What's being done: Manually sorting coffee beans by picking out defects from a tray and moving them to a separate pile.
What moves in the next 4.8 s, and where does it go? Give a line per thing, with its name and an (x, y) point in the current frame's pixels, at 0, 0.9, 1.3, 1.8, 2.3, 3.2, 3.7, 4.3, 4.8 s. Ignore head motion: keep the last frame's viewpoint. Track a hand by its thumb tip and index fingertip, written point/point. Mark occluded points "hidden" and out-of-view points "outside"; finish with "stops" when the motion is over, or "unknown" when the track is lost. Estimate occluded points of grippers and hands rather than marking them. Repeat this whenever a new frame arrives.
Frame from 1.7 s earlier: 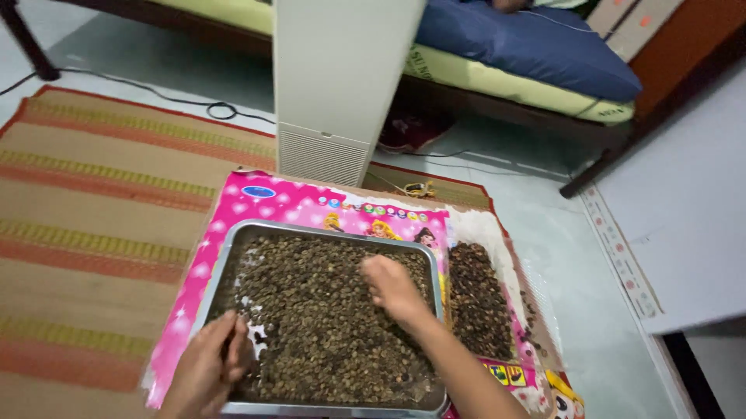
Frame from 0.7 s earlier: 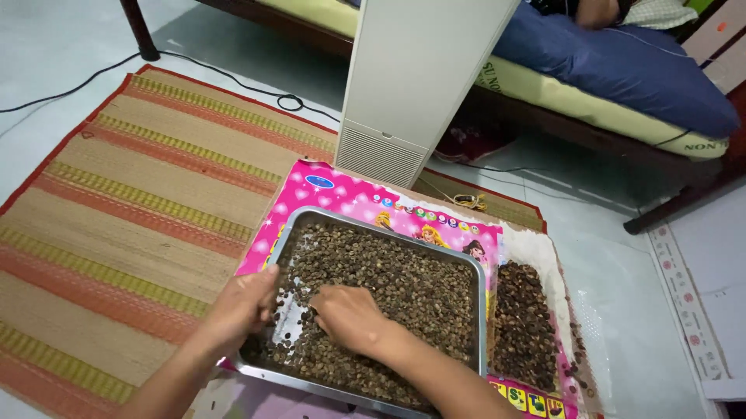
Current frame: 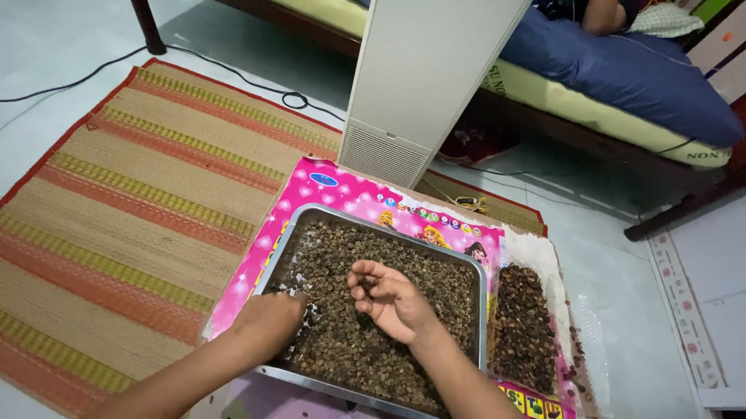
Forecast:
left hand: (287, 315)/(288, 309) (279, 320)/(277, 319) (258, 276)/(264, 287) (280, 323)/(274, 317) (286, 325)/(285, 319) (301, 329)/(295, 326) (289, 311)/(282, 305) (298, 356)/(301, 354) (300, 341)/(298, 343)
right hand: (372, 291)/(355, 271) (327, 301)/(321, 303) (313, 305)/(307, 307) (310, 314)/(315, 315) (334, 286)/(332, 299) (338, 321)/(337, 324) (314, 354)/(306, 349) (342, 349)/(335, 350) (350, 377)/(341, 368)

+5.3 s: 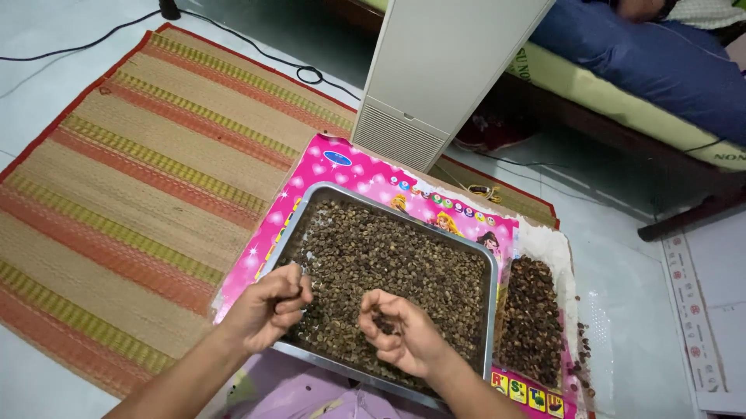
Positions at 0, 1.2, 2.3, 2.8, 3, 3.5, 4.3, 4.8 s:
handful of green coffee beans: hidden hidden hidden (408, 278) (423, 284) hidden hidden hidden
left hand: (295, 291)/(286, 289) (427, 329)/(435, 333) (318, 360)/(328, 288) (388, 297)/(407, 261) (400, 296)/(415, 262) (320, 303)/(327, 283) (321, 310)/(325, 286) (325, 313)/(328, 289)
right hand: (376, 304)/(368, 312) (413, 292)/(404, 298) (419, 394)/(430, 328) (410, 301)/(408, 250) (442, 289)/(432, 265) (461, 343)/(459, 330) (437, 324)/(453, 284) (408, 262)/(403, 256)

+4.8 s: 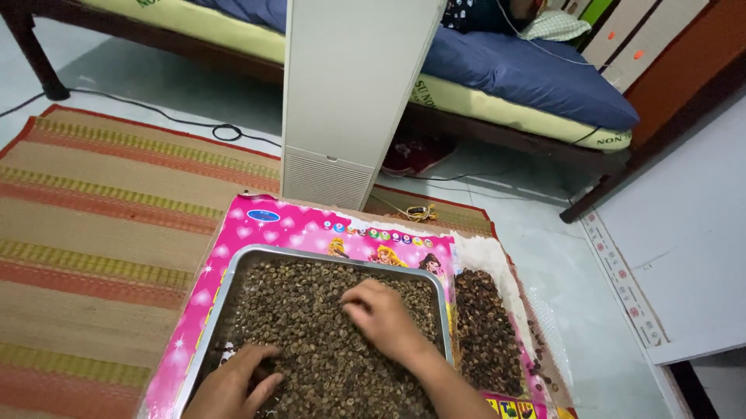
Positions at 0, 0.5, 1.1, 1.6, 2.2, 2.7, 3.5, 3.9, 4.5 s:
right hand: (349, 306)/(344, 302) (384, 300)/(374, 295) (385, 343)/(375, 337) (369, 353)/(371, 355) (363, 305)/(364, 310) (353, 263)/(341, 261) (444, 283)/(438, 280) (501, 329)/(484, 313) (417, 294)/(407, 293)

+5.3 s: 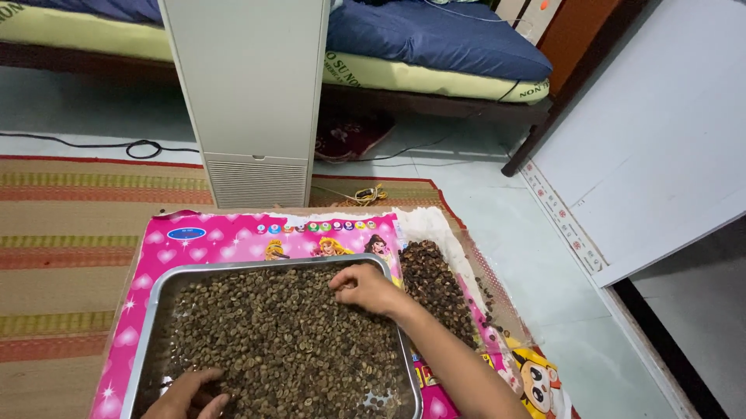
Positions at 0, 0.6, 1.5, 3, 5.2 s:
right hand: (339, 297)/(332, 288) (369, 272)/(359, 267) (316, 331)/(309, 324) (383, 335)/(372, 307) unknown

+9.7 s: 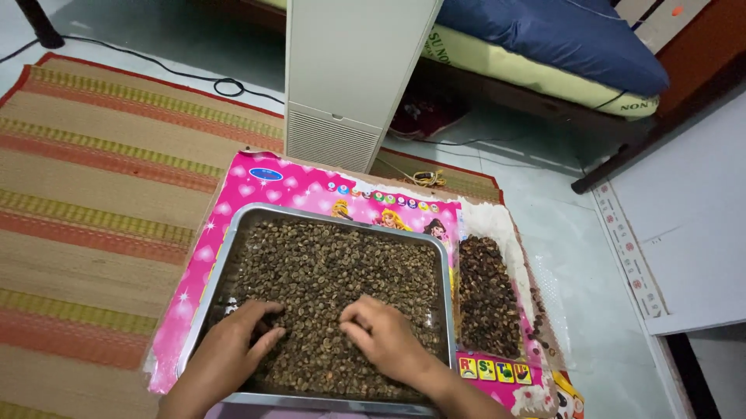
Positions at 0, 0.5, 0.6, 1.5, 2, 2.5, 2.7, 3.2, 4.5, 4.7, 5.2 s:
right hand: (347, 326)/(346, 323) (336, 330)/(324, 322) (333, 336)/(324, 324) (340, 377)/(324, 375) (359, 339)/(349, 337) (333, 370)/(329, 368) (417, 324)/(413, 321) (462, 333)/(458, 308) (430, 326)/(418, 320) (422, 321)/(410, 316) (358, 318)/(358, 314)

